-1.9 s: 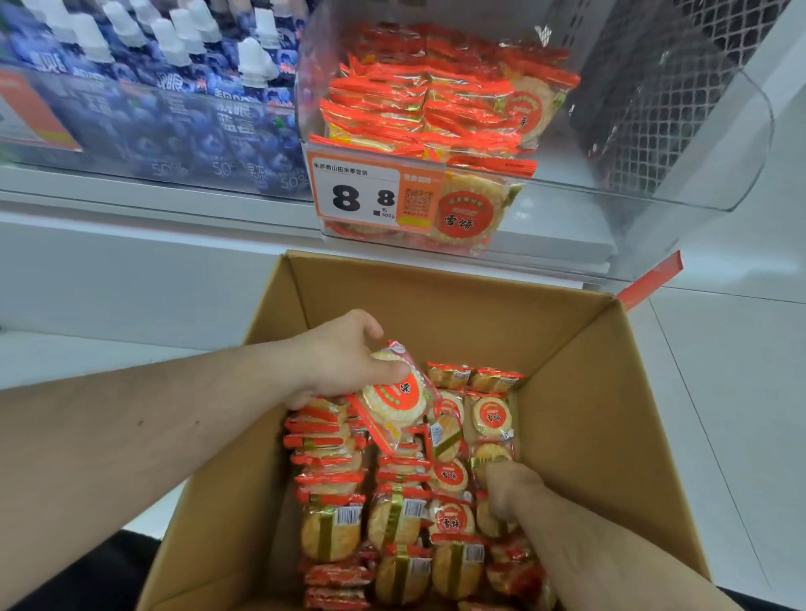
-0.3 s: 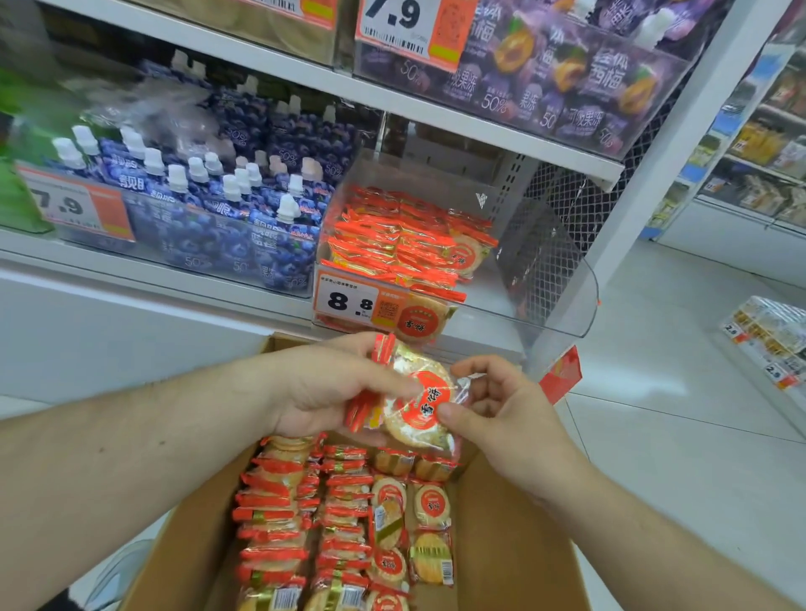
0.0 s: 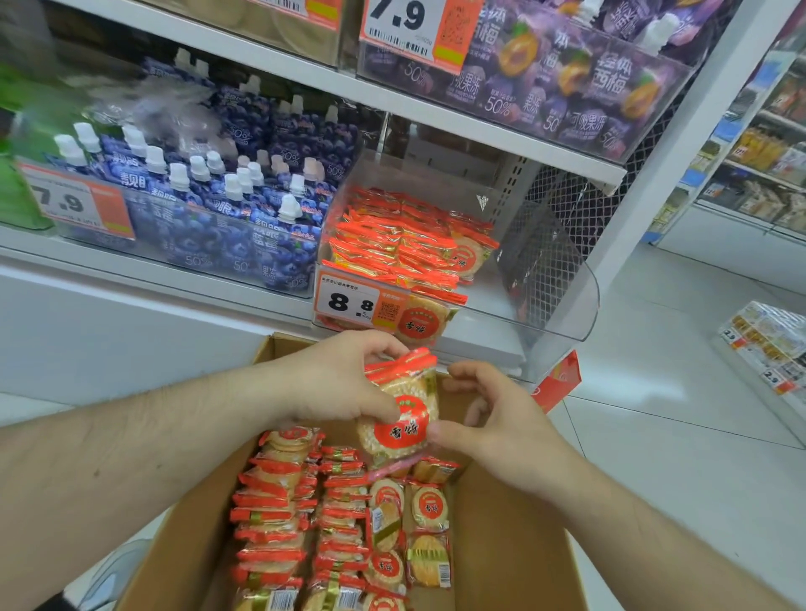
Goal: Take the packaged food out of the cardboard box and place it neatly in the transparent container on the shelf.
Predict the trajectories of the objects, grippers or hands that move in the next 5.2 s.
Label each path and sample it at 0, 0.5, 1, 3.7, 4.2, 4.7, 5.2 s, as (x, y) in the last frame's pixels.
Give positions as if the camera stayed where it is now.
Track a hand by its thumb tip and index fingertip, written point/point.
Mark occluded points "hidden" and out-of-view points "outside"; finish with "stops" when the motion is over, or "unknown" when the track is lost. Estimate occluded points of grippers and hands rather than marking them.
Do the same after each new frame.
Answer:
red-trimmed rice cracker packet: (401, 418) (532, 278) (470, 268) (463, 267) stops
red-trimmed rice cracker packet: hidden hidden hidden (374, 469) (374, 460) (364, 450) (382, 410)
red-trimmed rice cracker packet: hidden hidden hidden hidden hidden outside (463, 437)
left hand: (406, 420)/(423, 365) (420, 326)/(432, 276) (396, 334)/(417, 311) (355, 468)/(393, 474) (356, 448)/(389, 445) (349, 449)/(383, 424) (360, 411)/(397, 376)
right hand: (422, 423)/(442, 368) (534, 293)/(537, 274) (470, 274)/(479, 273) unknown

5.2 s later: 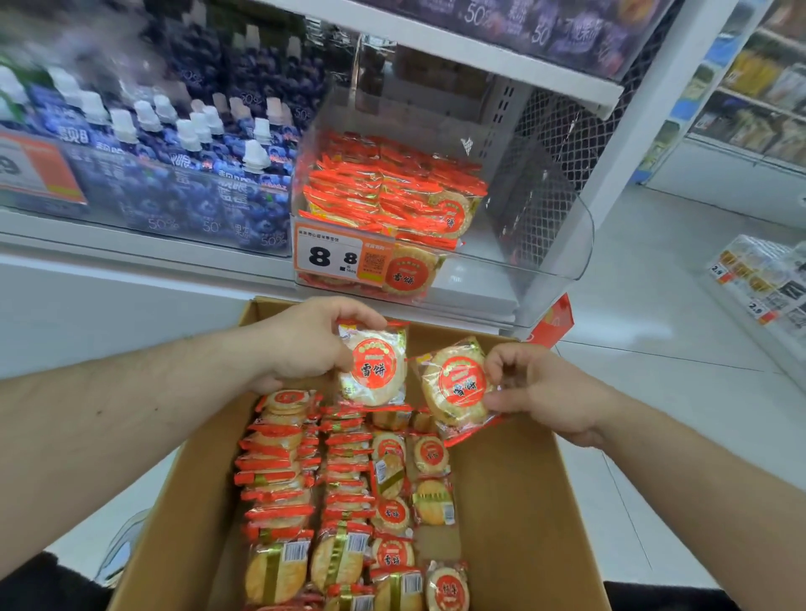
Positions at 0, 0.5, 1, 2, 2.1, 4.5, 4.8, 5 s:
red-trimmed rice cracker packet: (374, 365) (382, 337) (429, 304) hidden hidden hidden hidden hidden
red-trimmed rice cracker packet: (458, 384) (427, 344) (431, 347) (455, 228) (451, 229) (459, 225) stops
red-trimmed rice cracker packet: hidden hidden hidden hidden hidden (368, 414) (364, 387) (361, 360)
red-trimmed rice cracker packet: (447, 587) (447, 587) hidden hidden hidden hidden (443, 513) (437, 423)
left hand: (352, 368)/(387, 329) (380, 375)/(427, 302) (421, 351)/(440, 262) (390, 287)/(420, 235) (391, 287)/(419, 235) (378, 394)/(378, 401) (378, 368)/(378, 375) (373, 337)/(374, 346)
right hand: (476, 410)/(494, 391) (441, 377)/(473, 365) (435, 355)/(472, 270) (452, 229)/(483, 218) (451, 231)/(482, 214) unknown

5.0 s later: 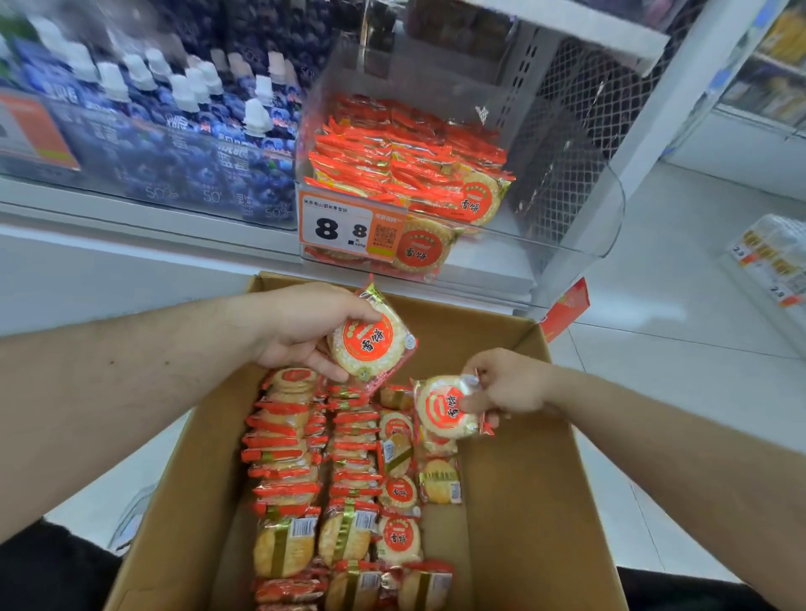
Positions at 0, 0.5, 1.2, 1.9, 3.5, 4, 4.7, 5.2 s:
red-trimmed rice cracker packet: (370, 340) (377, 327) (423, 310) hidden hidden hidden hidden hidden
red-trimmed rice cracker packet: (447, 406) (453, 322) (430, 363) (504, 208) (472, 221) stops
red-trimmed rice cracker packet: (424, 587) (424, 587) (424, 587) (424, 587) (424, 587) (407, 508) (385, 411) (357, 391)
left hand: (383, 317)/(384, 326) (390, 285)/(405, 307) (423, 376)/(440, 334) (409, 277)/(437, 218) (388, 423)/(398, 414) unknown
right hand: (459, 410)/(467, 397) (477, 343)/(470, 324) (442, 359)/(443, 283) (508, 221)/(523, 190) (427, 423)/(429, 424) unknown

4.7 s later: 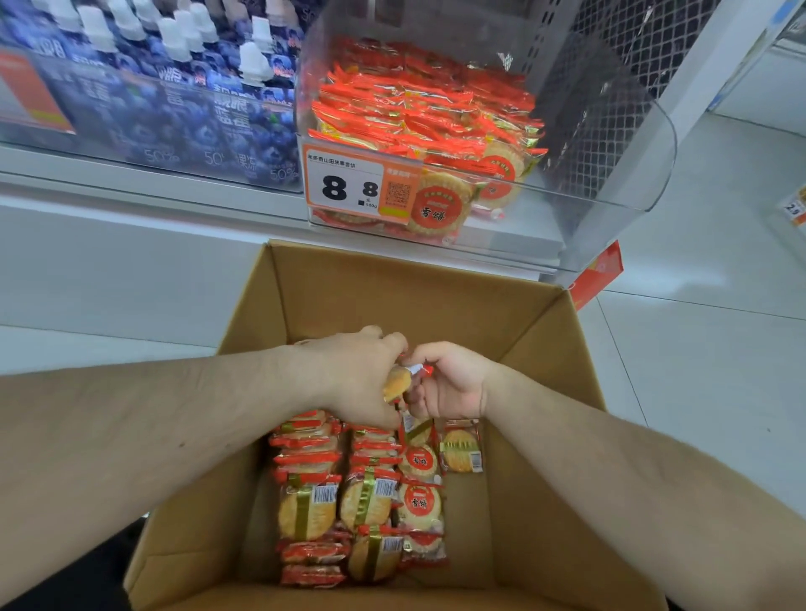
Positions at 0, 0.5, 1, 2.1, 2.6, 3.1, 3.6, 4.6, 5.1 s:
red-trimmed rice cracker packet: (403, 382) (377, 357) (370, 344) (410, 319) (416, 297) (490, 233) hidden hidden hidden
red-trimmed rice cracker packet: (419, 504) (418, 504) (476, 474) (474, 310) (453, 311) (482, 277) (539, 158) (498, 202) (498, 202)
left hand: (401, 422)/(403, 356) (362, 363)/(380, 347) (363, 351)/(375, 322) (415, 283)/(426, 265) (460, 293)/(456, 241) (474, 290)/(502, 157) (407, 245)/(447, 174) (410, 283)/(444, 263) (371, 359)/(391, 355)
right hand: (396, 371)/(403, 376) (415, 503)/(428, 490) (465, 465)/(476, 458) (499, 319)/(475, 307) (461, 326)/(457, 302) (469, 309)/(467, 209) (543, 177)/(545, 141) (523, 154)/(527, 124) (404, 396)/(410, 387)

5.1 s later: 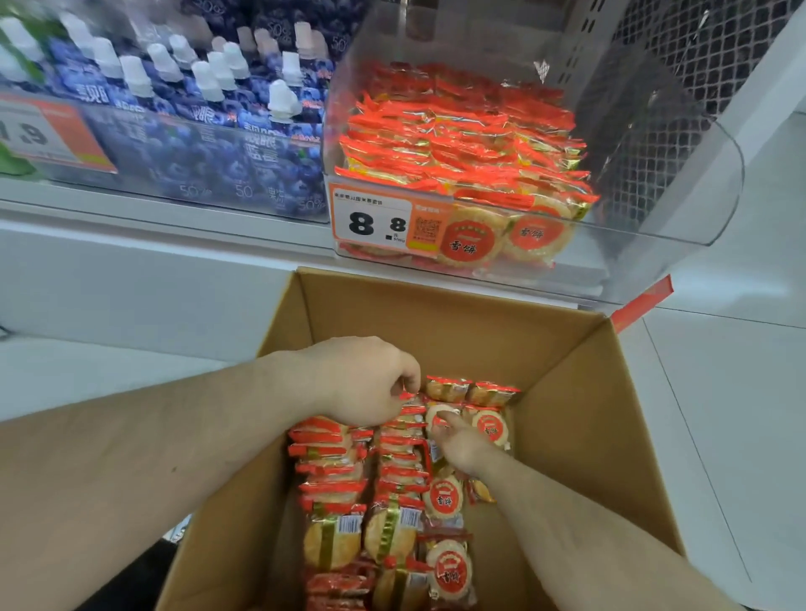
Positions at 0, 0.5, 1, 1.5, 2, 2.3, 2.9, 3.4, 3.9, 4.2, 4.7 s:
red-trimmed rice cracker packet: (441, 450) (453, 457) (408, 397) (400, 393) (411, 375) (400, 340) (463, 296) hidden hidden hidden hidden
red-trimmed rice cracker packet: (448, 569) (448, 569) (448, 569) (432, 561) (456, 513) (494, 380) (512, 325) (537, 328) (651, 141) (572, 200) (555, 241)
left hand: (399, 396)/(419, 390) (397, 389)/(412, 377) (405, 407)/(391, 362) (391, 408)/(381, 367) (403, 399)/(397, 357) (394, 362)/(381, 326) (474, 380)/(482, 292) (492, 362)/(517, 274) (445, 275)/(481, 189) stops
right hand: (433, 422)/(439, 411) (466, 467)/(461, 452) (438, 398)/(422, 408) (426, 560)/(428, 557) (448, 494)/(452, 487) (492, 390)/(492, 375) (501, 349)/(511, 316) (509, 347)/(510, 264) (634, 181)/(635, 105) (568, 213)/(561, 150) (541, 284)/(546, 217)

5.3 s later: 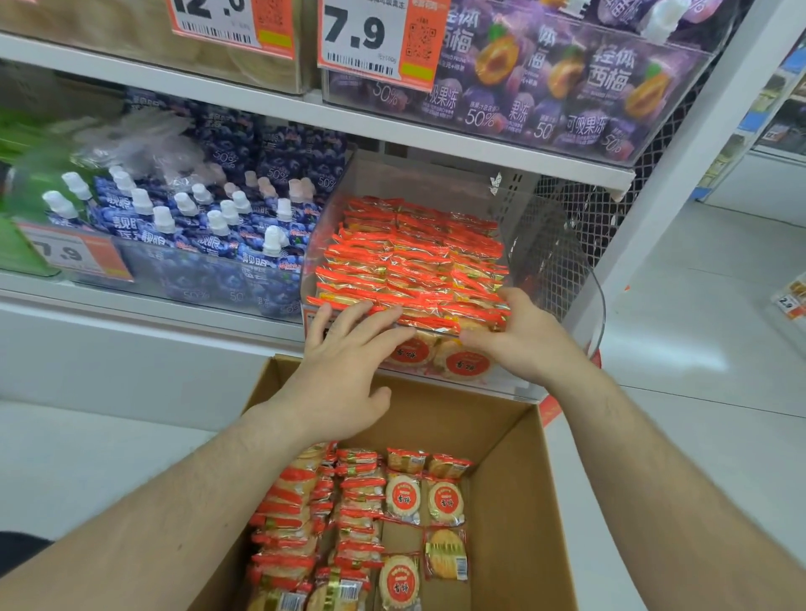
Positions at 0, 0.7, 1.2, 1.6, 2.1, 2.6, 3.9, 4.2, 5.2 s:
red-trimmed rice cracker packet: (399, 582) (399, 582) (404, 568) (372, 469) (363, 464) (368, 434) (416, 402) (470, 335) hidden
red-trimmed rice cracker packet: (446, 553) (446, 553) (446, 553) (446, 553) (438, 544) (431, 506) (440, 425) (484, 375) (505, 230)
left hand: (392, 380)/(419, 320) (374, 473)/(393, 449) (373, 501)/(382, 461) (373, 498)/(371, 448) (364, 467)/(354, 442) (363, 444)/(368, 429) (436, 441)/(447, 408) (474, 388)/(480, 346) (420, 338)/(422, 334)
right hand: (458, 329)/(494, 289) (420, 537)/(417, 534) (408, 581)/(407, 550) (375, 442)/(356, 461) (426, 559)/(457, 537) (448, 499)/(430, 488) (458, 406)/(472, 376) (478, 381)/(481, 333) (530, 232)/(526, 213)

